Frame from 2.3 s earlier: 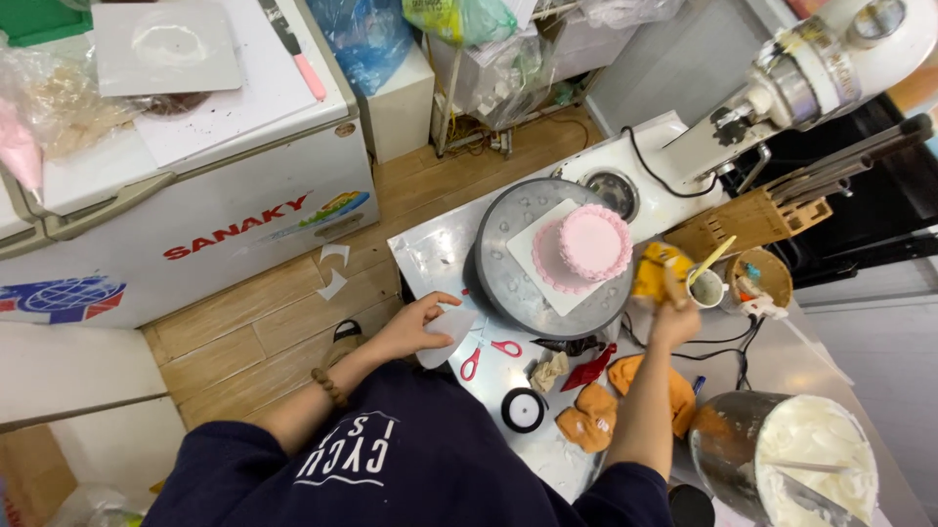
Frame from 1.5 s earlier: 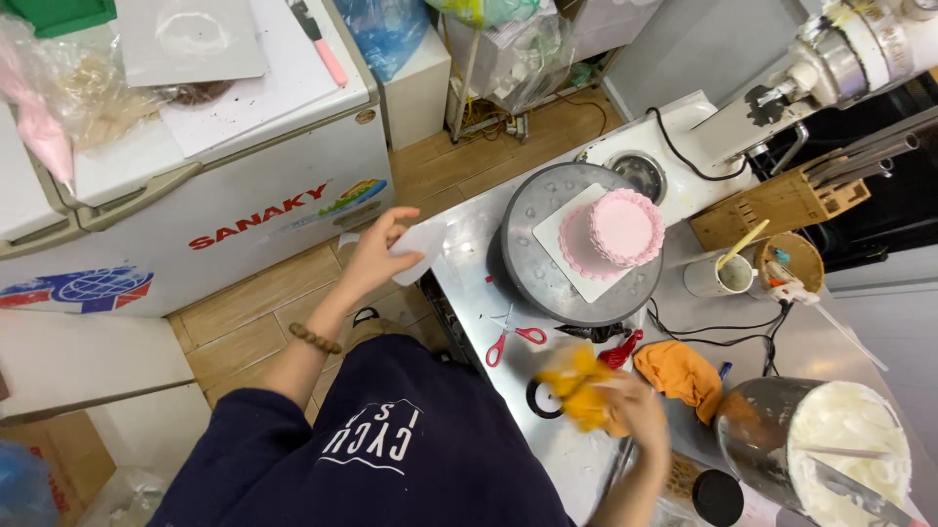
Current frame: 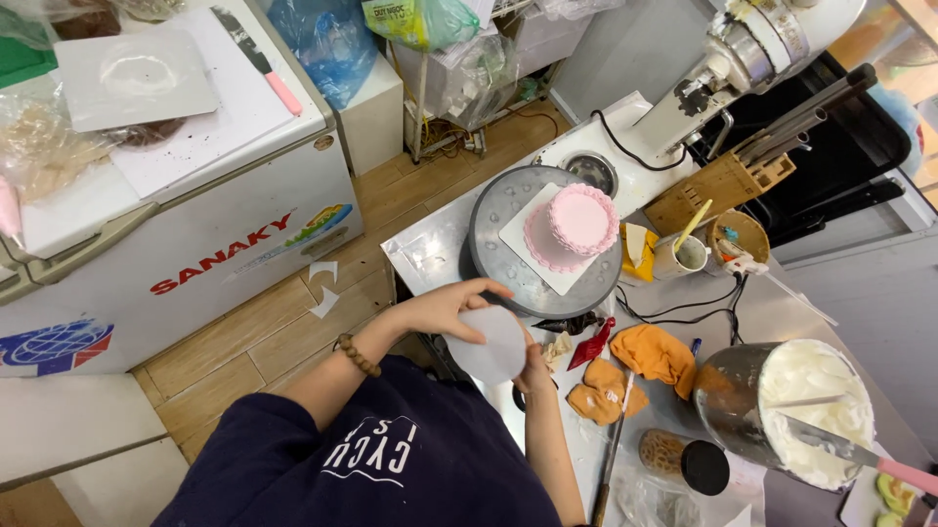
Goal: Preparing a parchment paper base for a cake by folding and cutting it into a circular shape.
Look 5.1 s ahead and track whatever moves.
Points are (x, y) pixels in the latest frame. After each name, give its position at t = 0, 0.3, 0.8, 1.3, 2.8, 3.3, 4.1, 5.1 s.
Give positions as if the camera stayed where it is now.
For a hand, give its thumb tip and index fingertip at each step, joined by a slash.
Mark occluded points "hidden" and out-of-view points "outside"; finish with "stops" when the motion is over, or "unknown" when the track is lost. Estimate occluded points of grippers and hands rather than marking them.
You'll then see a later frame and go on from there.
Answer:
round white parchment paper: (488, 344) (468, 319) (451, 293) (469, 260) (424, 243) (440, 266) (539, 385) (534, 347)
left hand: (480, 343)/(511, 297) (464, 322)/(477, 281) (446, 308)/(447, 238) (309, 237)/(364, 188) (408, 244)/(402, 237) (424, 284)/(409, 267) (511, 392)/(499, 364) (524, 346)/(521, 332)
right hand: (534, 348)/(500, 310) (512, 329)/(492, 309) (461, 307)/(488, 267) (479, 276)/(513, 212) (420, 251)/(462, 208) (463, 279)/(515, 243) (570, 388)/(590, 382) (554, 374)/(579, 351)

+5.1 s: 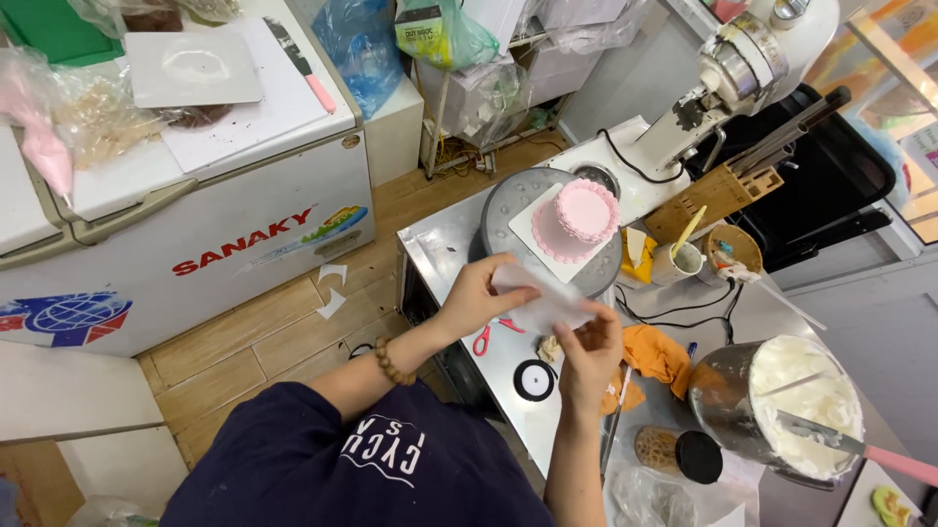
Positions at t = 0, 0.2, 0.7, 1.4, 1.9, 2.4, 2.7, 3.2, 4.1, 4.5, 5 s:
round white parchment paper: (541, 299) (558, 300) (541, 332) (544, 289) (536, 299) (542, 299) (537, 299) (524, 272) (428, 286) (384, 333) (400, 371)
left hand: (532, 296)/(530, 284) (544, 301)/(549, 281) (551, 301)/(550, 294) (528, 268)/(529, 245) (520, 276)/(543, 285) (532, 280)/(551, 281) (528, 272)/(547, 265) (505, 246)/(529, 246) (402, 270)/(427, 256) (355, 321)/(381, 303) (370, 361)/(397, 344)
right hand: (558, 325)/(583, 305) (580, 314)/(591, 305) (556, 325)/(571, 302) (557, 308)/(602, 272) (551, 312)/(593, 259) (557, 312)/(601, 261) (557, 311)/(601, 262) (584, 307)/(612, 276) (620, 408)/(605, 343) (485, 438)/(470, 385) (528, 438)/(525, 392)

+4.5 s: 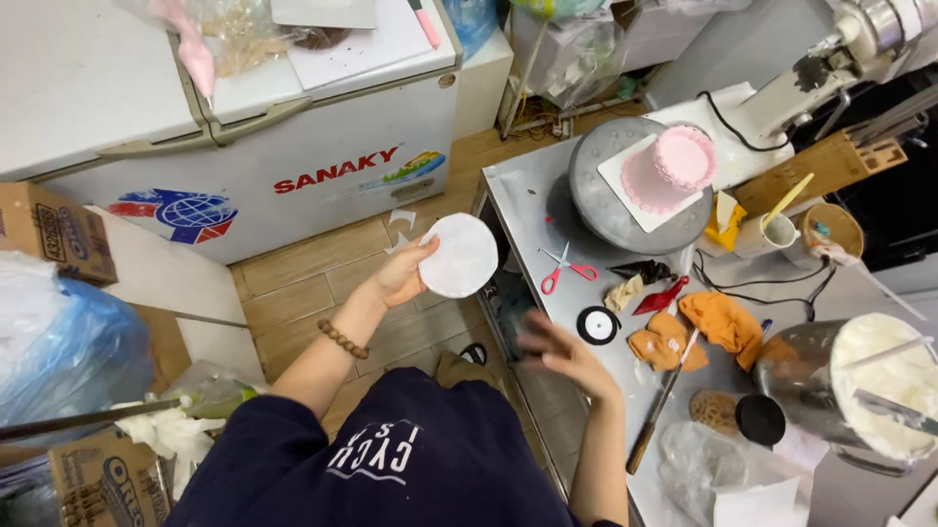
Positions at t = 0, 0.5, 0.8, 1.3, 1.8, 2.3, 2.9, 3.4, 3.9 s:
round white parchment paper: (457, 255) (467, 292) (496, 295) (547, 307) (562, 309) (549, 303) (428, 269) (453, 228) (485, 214)
square white paper sheet: (802, 446) (802, 446) (802, 446) (802, 446) outside (871, 428) (540, 236) (453, 197) (485, 185)
left hand: (435, 237)/(455, 229) (444, 276)/(466, 269) (474, 281)/(492, 272) (529, 293)/(542, 283) (545, 294)/(560, 288) (531, 282)/(552, 284) (399, 248)/(432, 244) (443, 211)/(461, 198) (479, 202)/(495, 187)
right hand: (545, 358)/(531, 315) (582, 371)/(582, 332) (860, 514)/(837, 493) (748, 441)/(781, 467) (880, 470)/(862, 473) (828, 440)/(850, 416) (583, 263)/(580, 258) (493, 220)/(479, 207) (523, 203)/(504, 195)

